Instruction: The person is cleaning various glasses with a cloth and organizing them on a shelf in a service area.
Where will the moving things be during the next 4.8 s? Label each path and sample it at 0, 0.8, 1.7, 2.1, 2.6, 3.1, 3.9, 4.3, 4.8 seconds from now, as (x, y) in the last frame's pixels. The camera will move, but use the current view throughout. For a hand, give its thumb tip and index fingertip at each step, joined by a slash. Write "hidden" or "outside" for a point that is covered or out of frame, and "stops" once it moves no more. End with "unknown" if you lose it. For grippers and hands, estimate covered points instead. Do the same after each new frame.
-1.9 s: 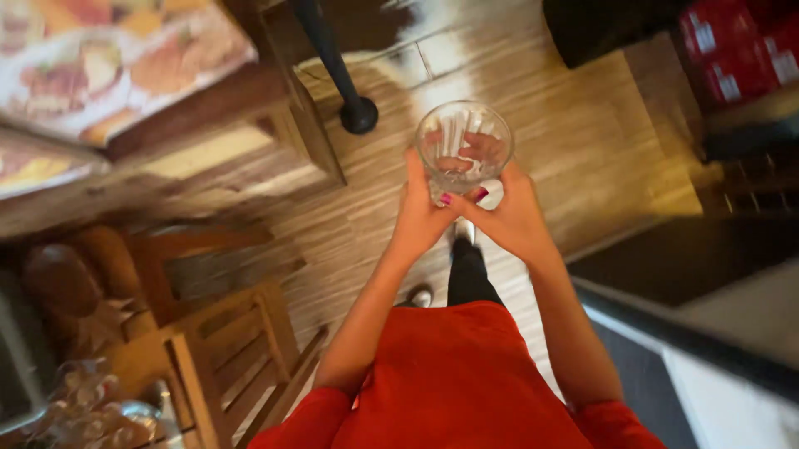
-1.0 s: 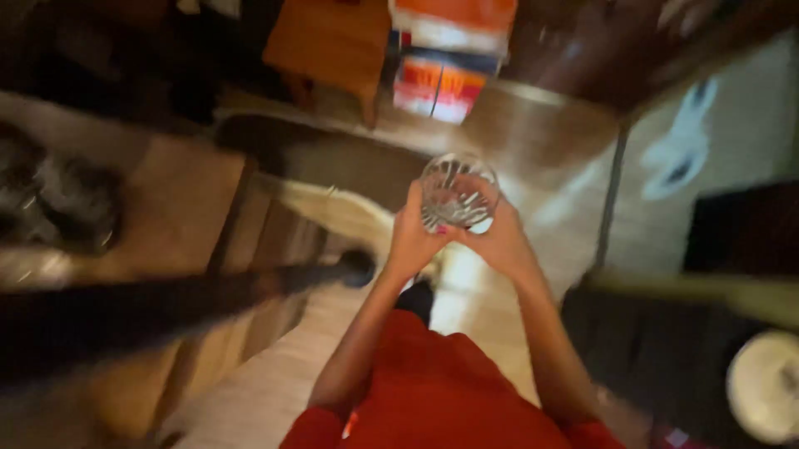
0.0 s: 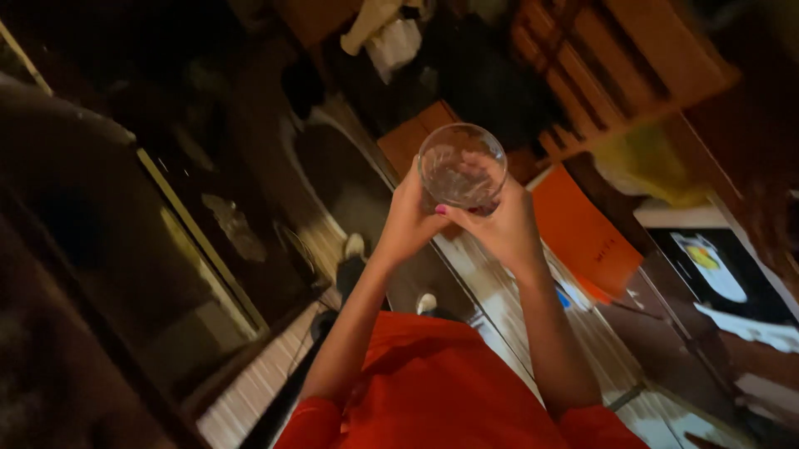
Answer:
fluted sundae glass: (461, 171) outside outside outside outside outside outside outside outside
left hand: (458, 209)/(434, 148) outside outside unknown
right hand: (443, 209)/(465, 156) outside outside unknown

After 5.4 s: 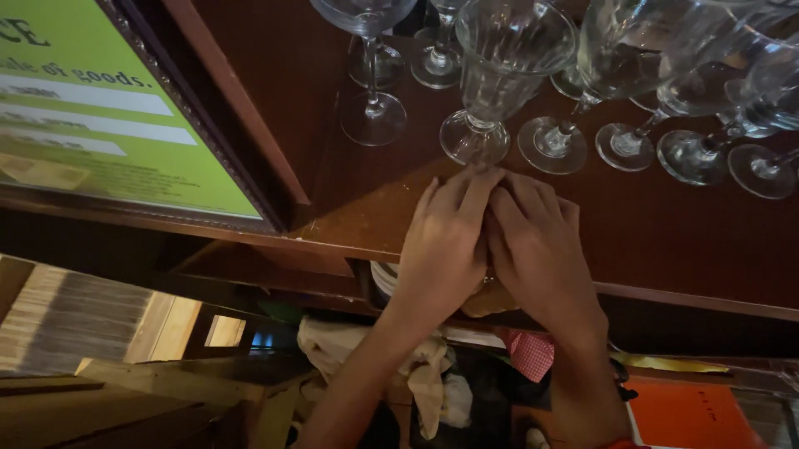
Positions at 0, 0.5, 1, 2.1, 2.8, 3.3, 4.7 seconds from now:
fluted sundae glass: (499, 75) (499, 103) (499, 103) hidden hidden hidden hidden
left hand: (479, 229)/(497, 169) (480, 240)/(500, 183) (621, 350)/(640, 327) (675, 446)/outside outside outside outside
right hand: (490, 226)/(487, 185) (493, 227)/(490, 193) (643, 366)/(644, 341) (719, 445)/(710, 427) outside outside outside

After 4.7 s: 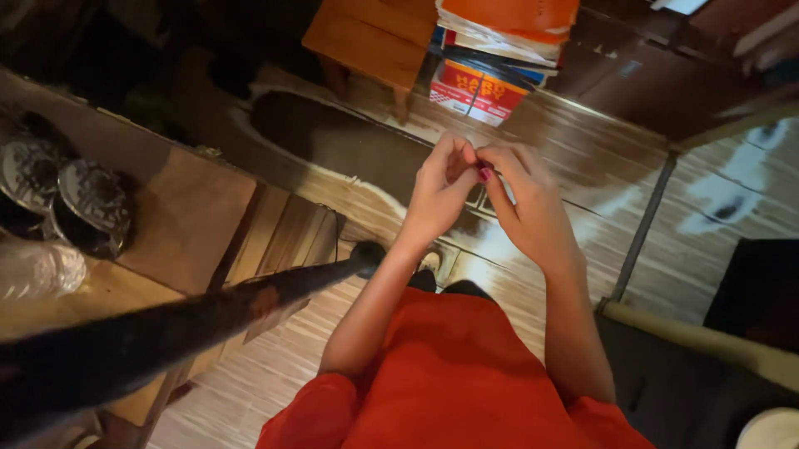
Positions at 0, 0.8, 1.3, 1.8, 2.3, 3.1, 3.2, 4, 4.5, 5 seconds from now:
left hand: (477, 170)/(468, 162) (394, 405)/(384, 400) outside outside outside outside outside outside outside outside
right hand: (488, 177)/(481, 156) (393, 442)/(391, 432) outside outside outside outside outside outside outside outside

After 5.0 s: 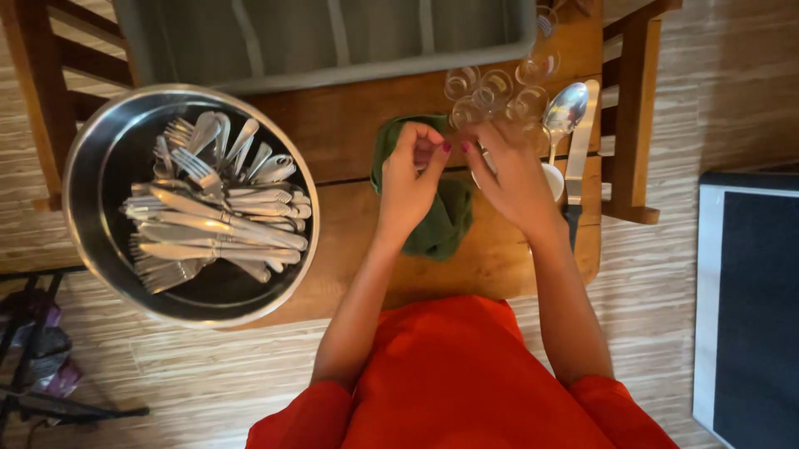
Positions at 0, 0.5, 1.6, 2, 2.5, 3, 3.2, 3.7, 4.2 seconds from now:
green cloth: (437, 206) (429, 191) (446, 187) (432, 178) (436, 215) (416, 234) (416, 218) (432, 198) (430, 181)
shot glass with yellow logo: (468, 115) (468, 115) (446, 123) (427, 139) (419, 172) (405, 192) (402, 175) (403, 159) (427, 123)
left hand: (442, 147)/(435, 141) (413, 150)/(412, 120) (444, 151)/(446, 107) (436, 157)/(427, 116) (436, 195)/(423, 147) (420, 212)/(419, 172) (417, 217)/(413, 160) (420, 195)/(416, 142) (447, 140)/(426, 101)
right hand: (469, 147)/(467, 133) (430, 158)/(427, 118) (460, 149)/(454, 120) (449, 165)/(436, 128) (442, 197)/(430, 176) (428, 220)/(413, 201) (432, 204)/(418, 183) (463, 172)/(460, 156) (452, 126)/(438, 77)

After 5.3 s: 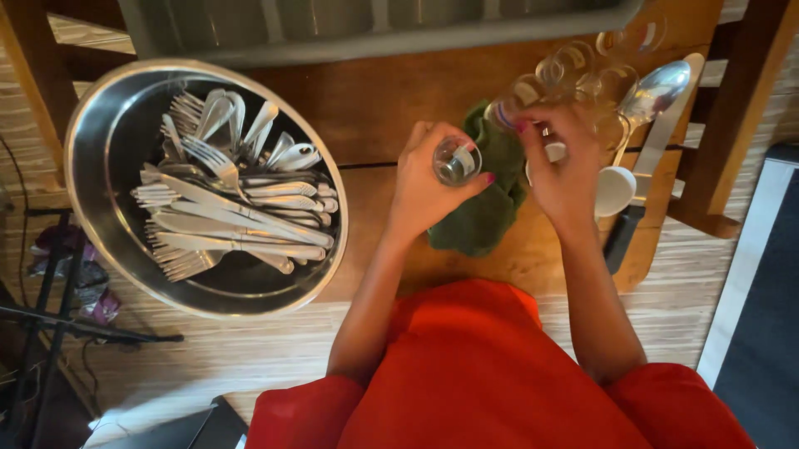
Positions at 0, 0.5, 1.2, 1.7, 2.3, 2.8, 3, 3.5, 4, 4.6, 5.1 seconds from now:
green cloth: (484, 200) (484, 200) (484, 200) (484, 200) (484, 200) (484, 200) (484, 200) (472, 197) (474, 197) (462, 175) (474, 182)
shot glass with yellow logo: (457, 161) (475, 213) (470, 215) (456, 201) (452, 176) (446, 174) (445, 182) (435, 170) (448, 169) (434, 177) (424, 171)
shot glass with red and blue stripes: (513, 106) (511, 184) (480, 202) (466, 181) (458, 166) (464, 155) (465, 162) (440, 153) (452, 153) (432, 164) (424, 159)
left hand: (486, 176)/(465, 146) (517, 240)/(485, 186) (502, 240)/(474, 170) (475, 212)/(455, 158) (478, 189)/(450, 140) (467, 192)/(451, 127) (468, 195)/(453, 133) (459, 178)/(443, 145) (472, 180)/(453, 143) (465, 184)/(436, 130) (456, 175)/(421, 132)
right hand: (527, 127)/(523, 115) (532, 210)/(535, 204) (475, 235)/(498, 177) (460, 205)/(492, 163) (436, 184)/(465, 146) (452, 169)/(475, 126) (445, 178)/(471, 141) (469, 176)/(472, 124) (478, 165)/(476, 137) (464, 181)/(450, 160) (494, 174)/(475, 155)

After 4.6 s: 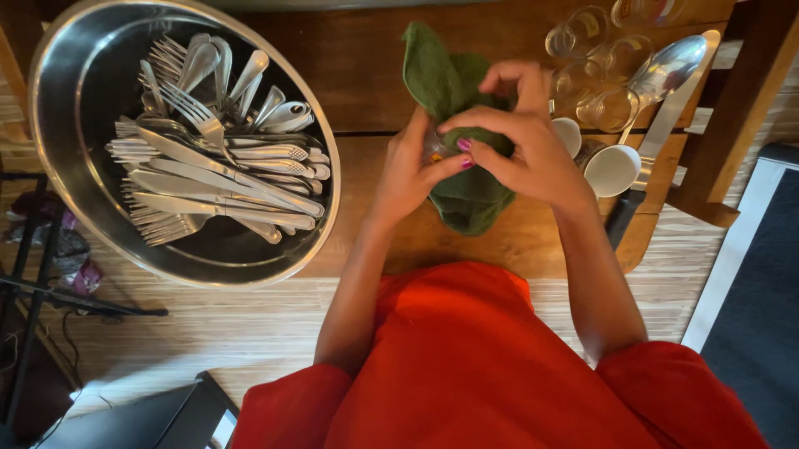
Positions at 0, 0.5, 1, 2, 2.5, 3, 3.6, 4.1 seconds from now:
green cloth: (466, 143) (477, 151) (483, 165) (477, 149) (478, 153) (479, 147) (476, 158) (465, 148)
shot glass with yellow logo: (436, 146) (426, 139) (456, 155) (434, 135) (442, 137) (439, 125) (436, 139) (418, 119)
shot glass with red and blue stripes: (434, 132) (426, 125) hidden hidden hidden hidden hidden (423, 100)
left hand: (468, 154)/(440, 95) (459, 144)/(424, 96) (486, 182)/(456, 109) (473, 150)/(439, 102) (480, 159)/(451, 92) (483, 134)/(444, 92) (476, 153)/(445, 104) (439, 109)/(418, 68)
right hand: (467, 149)/(455, 126) (500, 143)/(481, 121) (466, 141)/(466, 84) (486, 158)/(461, 118) (481, 151)/(469, 112) (471, 99)/(516, 56) (462, 121)/(474, 95) (469, 139)/(461, 99)

